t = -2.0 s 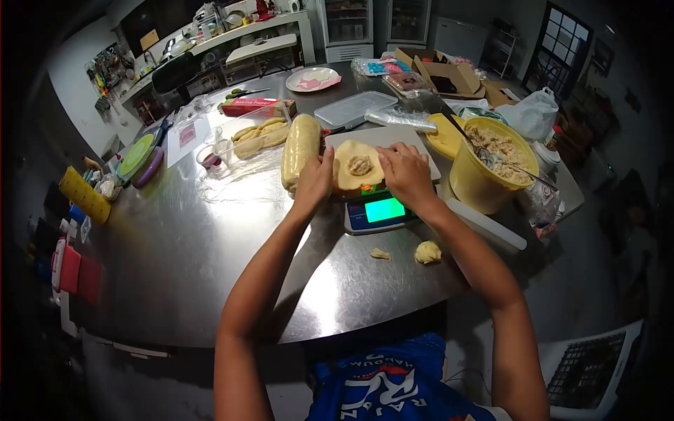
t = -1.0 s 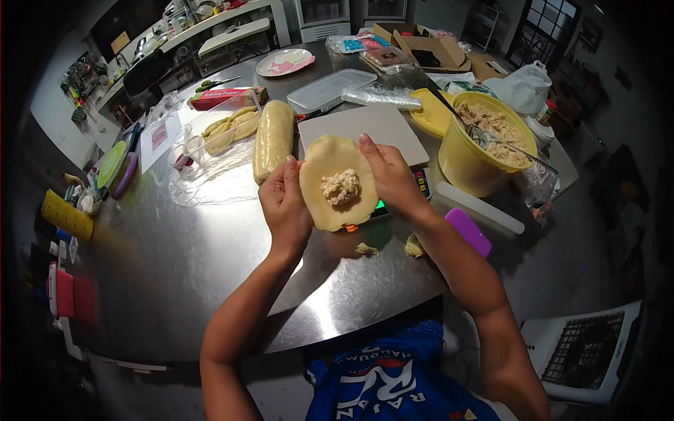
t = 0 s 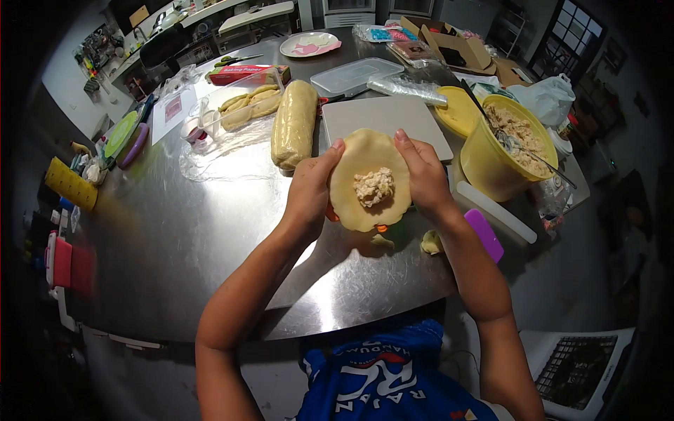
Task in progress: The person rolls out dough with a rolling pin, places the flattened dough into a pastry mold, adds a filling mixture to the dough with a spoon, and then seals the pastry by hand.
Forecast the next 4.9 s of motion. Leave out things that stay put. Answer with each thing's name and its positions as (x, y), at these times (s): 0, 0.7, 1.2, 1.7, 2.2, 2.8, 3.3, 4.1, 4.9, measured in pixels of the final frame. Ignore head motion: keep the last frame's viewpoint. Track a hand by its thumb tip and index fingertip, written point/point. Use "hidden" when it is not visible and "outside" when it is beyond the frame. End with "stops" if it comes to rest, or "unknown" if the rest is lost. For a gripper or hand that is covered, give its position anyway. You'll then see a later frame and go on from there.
orange pastry mold: (369, 188) (358, 201) (345, 233) (314, 251) (312, 252) (294, 242) (287, 238) (291, 239) (298, 232)
dough round with filling: (370, 182) (361, 195) (348, 228) (320, 245) (322, 243) (302, 232) (289, 229) (295, 229) (304, 223)
metal spoon: (530, 154) (530, 154) (526, 152) (524, 138) (348, 240) (325, 230) (324, 235) (321, 254) (541, 154)
left hand: (338, 141)/(359, 176) (318, 185)/(363, 170) (322, 235)/(361, 204) (309, 261)/(324, 225) (303, 241)/(326, 215) (307, 253)/(309, 212) (289, 245)/(300, 208) (279, 244)/(302, 206) (266, 217)/(305, 201)
right hand: (398, 131)/(375, 156) (416, 136)/(417, 117) (549, 167)/(548, 157) (572, 162)/(564, 155) (381, 230)/(386, 223) (379, 242)/(353, 222) (379, 265)/(346, 234) (374, 276)/(353, 256) (561, 164)/(564, 158)

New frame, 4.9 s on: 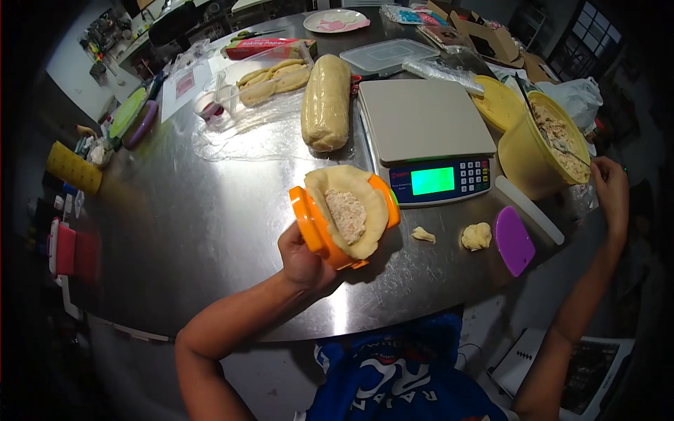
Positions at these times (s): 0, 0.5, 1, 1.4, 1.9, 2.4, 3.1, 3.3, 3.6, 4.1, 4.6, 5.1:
orange pastry mold: (339, 223) (362, 247) (369, 269) (365, 261) (369, 270) (364, 253) (374, 256) (373, 257) (372, 251) (370, 253) (372, 255) (342, 241)
dough round with filling: (345, 213) (355, 235) (356, 262) (350, 258) (373, 267) (366, 258) (381, 253) (384, 252) (379, 242) (376, 241) (377, 244) (345, 237)
small dough trimming: hidden hidden hidden hidden hidden hidden (383, 244) (387, 229) (390, 215) (405, 214) (420, 214) (433, 214)
left hand: (303, 204)/(346, 188) (363, 265)/(360, 217) (378, 286)/(370, 257) (382, 281)/(376, 250) (392, 295)/(387, 261) (398, 277)/(386, 243) (399, 278)/(386, 255) (383, 278)/(382, 250) (386, 267)/(382, 245) (384, 269)/(383, 250) (383, 268)/(382, 251) (330, 247)/(354, 214)
right hand: (594, 169)/(596, 164) (385, 299)/(409, 222) (393, 287)/(411, 253) (397, 276)/(404, 241) (388, 281)/(395, 250) (369, 279)/(361, 234) (383, 250)/(382, 235) (385, 237)/(383, 228) (390, 224)/(380, 204) (387, 254)/(381, 232) (399, 234)/(402, 227) (409, 226)/(392, 207)

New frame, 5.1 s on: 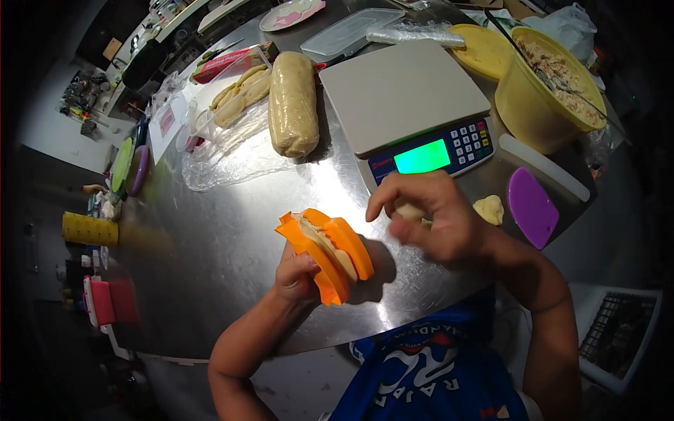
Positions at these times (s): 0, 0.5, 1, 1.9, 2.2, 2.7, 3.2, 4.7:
orange pastry mold: (325, 254) (328, 250) (300, 216) (311, 229) (304, 226) (297, 223) (274, 210) (262, 209)
dough round with filling: (329, 248) (329, 245) (303, 210) (311, 228) (303, 225) (297, 223) (275, 205) (261, 204)
small dough trimming: (411, 213) (396, 226) (382, 237) hidden hidden hidden hidden hidden
left hand: (312, 264)/(336, 220) (300, 245)/(335, 214) (274, 223)/(298, 188) (302, 245)/(316, 201) (291, 245)/(306, 202) (270, 235)/(302, 199) (266, 223)/(274, 190) (267, 221)/(266, 186)
right hand: (382, 235)/(362, 214) (361, 307)/(336, 238) (349, 263)/(360, 243) (365, 241)/(333, 221) (363, 248)/(324, 226) (369, 248)/(327, 220) (381, 223)/(343, 217) (302, 236)/(285, 165)

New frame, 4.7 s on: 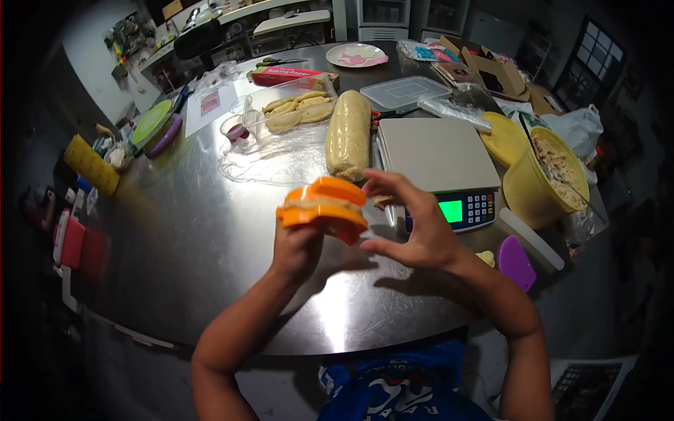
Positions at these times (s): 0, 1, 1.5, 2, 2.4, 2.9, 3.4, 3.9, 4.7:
orange pastry mold: (323, 209) (359, 225) (357, 227) (356, 227) (357, 225) (358, 225) (367, 238) (370, 251) (360, 235)
dough round with filling: (324, 205) (360, 226) (360, 228) (359, 228) (361, 228) (361, 227) (368, 240) (367, 252) (362, 235)
left hand: (326, 221)/(331, 193) (351, 233)/(350, 203) (358, 232)/(353, 212) (356, 231)/(351, 214) (352, 233)/(352, 215) (359, 235)/(355, 215) (364, 253)/(346, 221) (369, 253)/(358, 238) (372, 243)/(353, 212)
right hand: (363, 238)/(372, 180) (387, 231)/(381, 228) (380, 233)/(380, 232) (380, 231)/(379, 232) (382, 226)/(381, 230) (383, 231)/(381, 229) (387, 261)/(393, 223) (392, 261)/(395, 235) (382, 234)/(379, 232)

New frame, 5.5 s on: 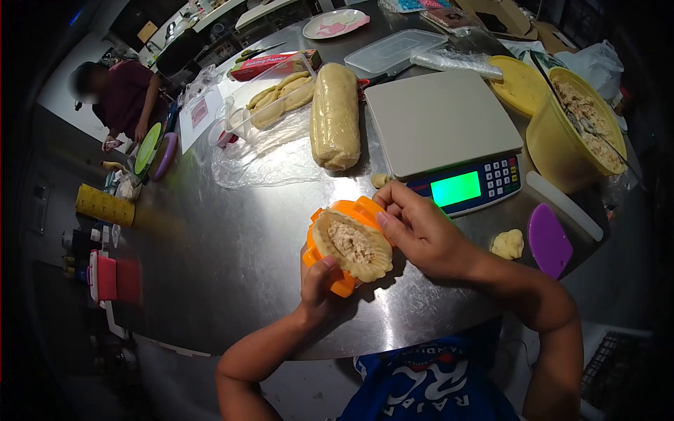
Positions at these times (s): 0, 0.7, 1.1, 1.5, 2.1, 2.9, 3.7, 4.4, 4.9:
orange pastry mold: (347, 244) (344, 231) (358, 254) (345, 242) (354, 232) (351, 237) (351, 257) (354, 239) (350, 240)
dough round with filling: (353, 245) (346, 230) (357, 256) (346, 246) (354, 230) (354, 235) (350, 259) (354, 242) (350, 240)
left hand: (333, 257)/(353, 221) (300, 277)/(325, 210) (362, 270)/(343, 241) (345, 253)/(330, 232) (359, 251)/(344, 204) (349, 246)/(350, 216) (352, 271)/(333, 243) (355, 272)/(329, 196) (347, 258)/(346, 212)
right hand: (377, 216)/(378, 215) (369, 272)/(367, 215) (387, 270)/(380, 236) (374, 264)/(371, 226) (376, 233)/(376, 231) (375, 228)/(375, 230) (377, 279)/(374, 240) (376, 265)/(376, 226) (371, 241)/(369, 237)

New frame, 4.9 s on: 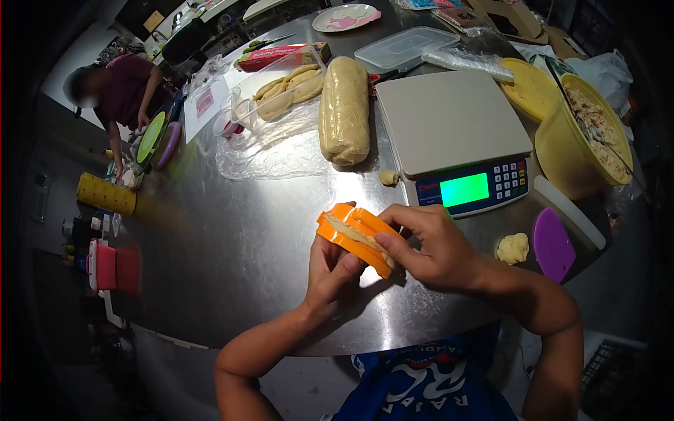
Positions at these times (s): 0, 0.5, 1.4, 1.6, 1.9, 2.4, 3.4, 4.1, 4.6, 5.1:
orange pastry mold: (358, 237) (356, 241) (346, 226) (345, 229) (348, 233) (337, 228) (334, 220) (337, 219) (350, 227) (351, 220)
dough round with filling: (358, 237) (355, 242) (330, 217) (336, 229) (342, 233) (325, 224) (325, 213) (328, 208) (346, 221) (348, 214)
left hand: (355, 256)/(354, 208) (361, 258)/(354, 215) (326, 222)/(337, 193) (325, 223)/(338, 196) (326, 221)/(334, 195) (323, 223)/(329, 194) (325, 224)/(345, 206) (326, 219)/(349, 207) (330, 221)/(351, 209) (350, 231)/(347, 199)
right hand: (380, 239)/(377, 235) (376, 248)/(374, 239) (351, 267)/(354, 249) (354, 265)/(359, 252) (357, 261)/(364, 248) (354, 264)/(350, 241) (350, 253)/(345, 232) (352, 248)/(353, 240) (363, 238)/(375, 242) (365, 227)/(377, 233)

